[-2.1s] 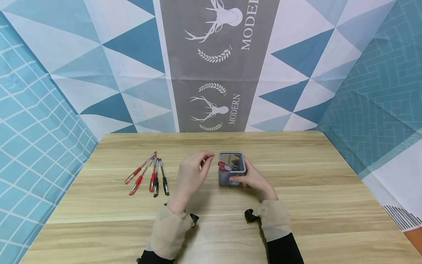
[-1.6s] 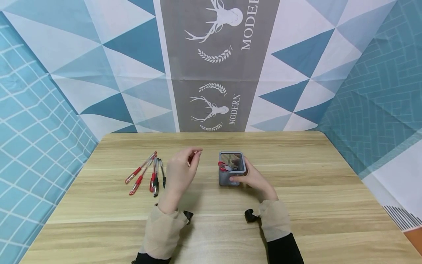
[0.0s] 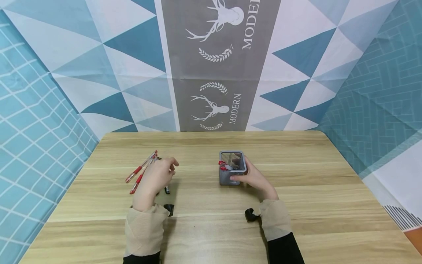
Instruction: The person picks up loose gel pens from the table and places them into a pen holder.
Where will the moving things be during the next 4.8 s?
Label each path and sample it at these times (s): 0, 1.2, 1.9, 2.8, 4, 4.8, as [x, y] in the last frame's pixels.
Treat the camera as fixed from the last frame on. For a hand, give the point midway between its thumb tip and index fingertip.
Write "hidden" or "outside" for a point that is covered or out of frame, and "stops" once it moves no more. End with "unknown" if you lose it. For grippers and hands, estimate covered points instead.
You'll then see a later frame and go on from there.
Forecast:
black gel pen: [165, 177] [165, 177] [164, 176] [164, 174] [160, 158] [174, 149]
left hand: [170, 169] [160, 188] [162, 186] [156, 189] [145, 160] [155, 145]

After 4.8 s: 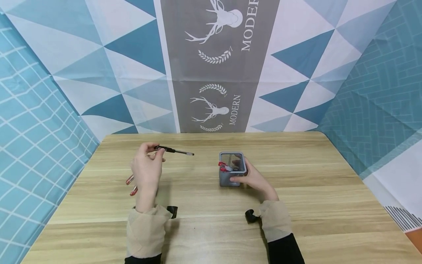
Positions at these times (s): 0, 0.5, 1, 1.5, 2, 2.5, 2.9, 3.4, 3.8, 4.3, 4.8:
black gel pen: [173, 150] [195, 148] [211, 155] [221, 162] [224, 163] stops
left hand: [155, 146] [177, 144] [197, 149] [212, 156] [213, 158] [214, 158] [214, 160] [206, 158] [186, 156] [175, 156] [157, 160]

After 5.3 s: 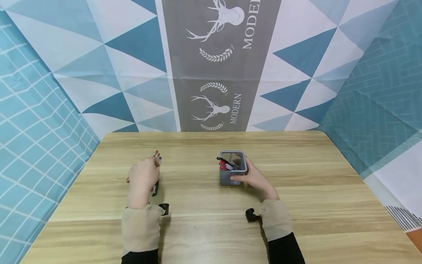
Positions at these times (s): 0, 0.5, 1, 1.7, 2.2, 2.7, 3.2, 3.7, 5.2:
black gel pen: [157, 179] [157, 179] [157, 179] [159, 177] [163, 177] [163, 174] [164, 170] [164, 168] [163, 158]
left hand: [151, 167] [147, 182] [147, 187] [150, 190] [152, 192] [154, 181] [151, 182] [148, 174] [152, 152]

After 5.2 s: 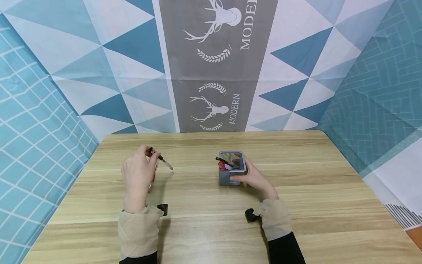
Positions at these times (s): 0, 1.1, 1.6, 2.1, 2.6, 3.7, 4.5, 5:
black gel pen: [161, 158] [176, 154] [193, 148] [205, 148] [215, 156] [223, 163] [226, 165] [226, 165]
left hand: [151, 153] [167, 147] [186, 146] [196, 148] [204, 151] [217, 157] [220, 163] [219, 163]

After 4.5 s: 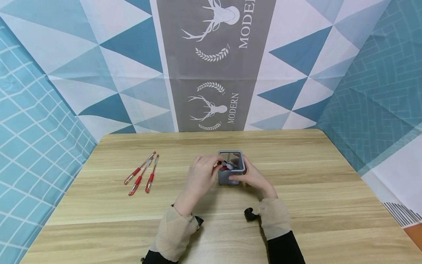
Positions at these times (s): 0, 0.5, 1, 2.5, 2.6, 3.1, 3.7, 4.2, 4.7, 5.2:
left hand: [219, 163] [218, 163] [217, 163] [172, 147] [168, 147] [159, 156] [149, 167] [146, 185] [145, 189] [147, 190]

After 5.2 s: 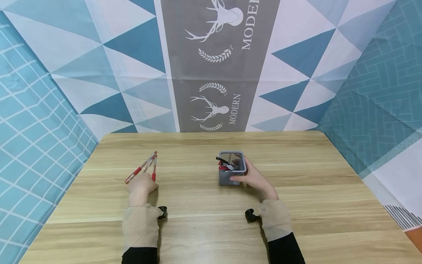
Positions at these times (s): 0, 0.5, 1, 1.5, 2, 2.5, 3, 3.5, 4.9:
red gel pen: [154, 175] [159, 171] [157, 164] [156, 159] [157, 156] [165, 153] [177, 149] [196, 146] [221, 158]
left hand: [148, 189] [146, 185] [145, 173] [145, 162] [145, 153] [150, 145] [159, 141] [175, 141] [209, 154]

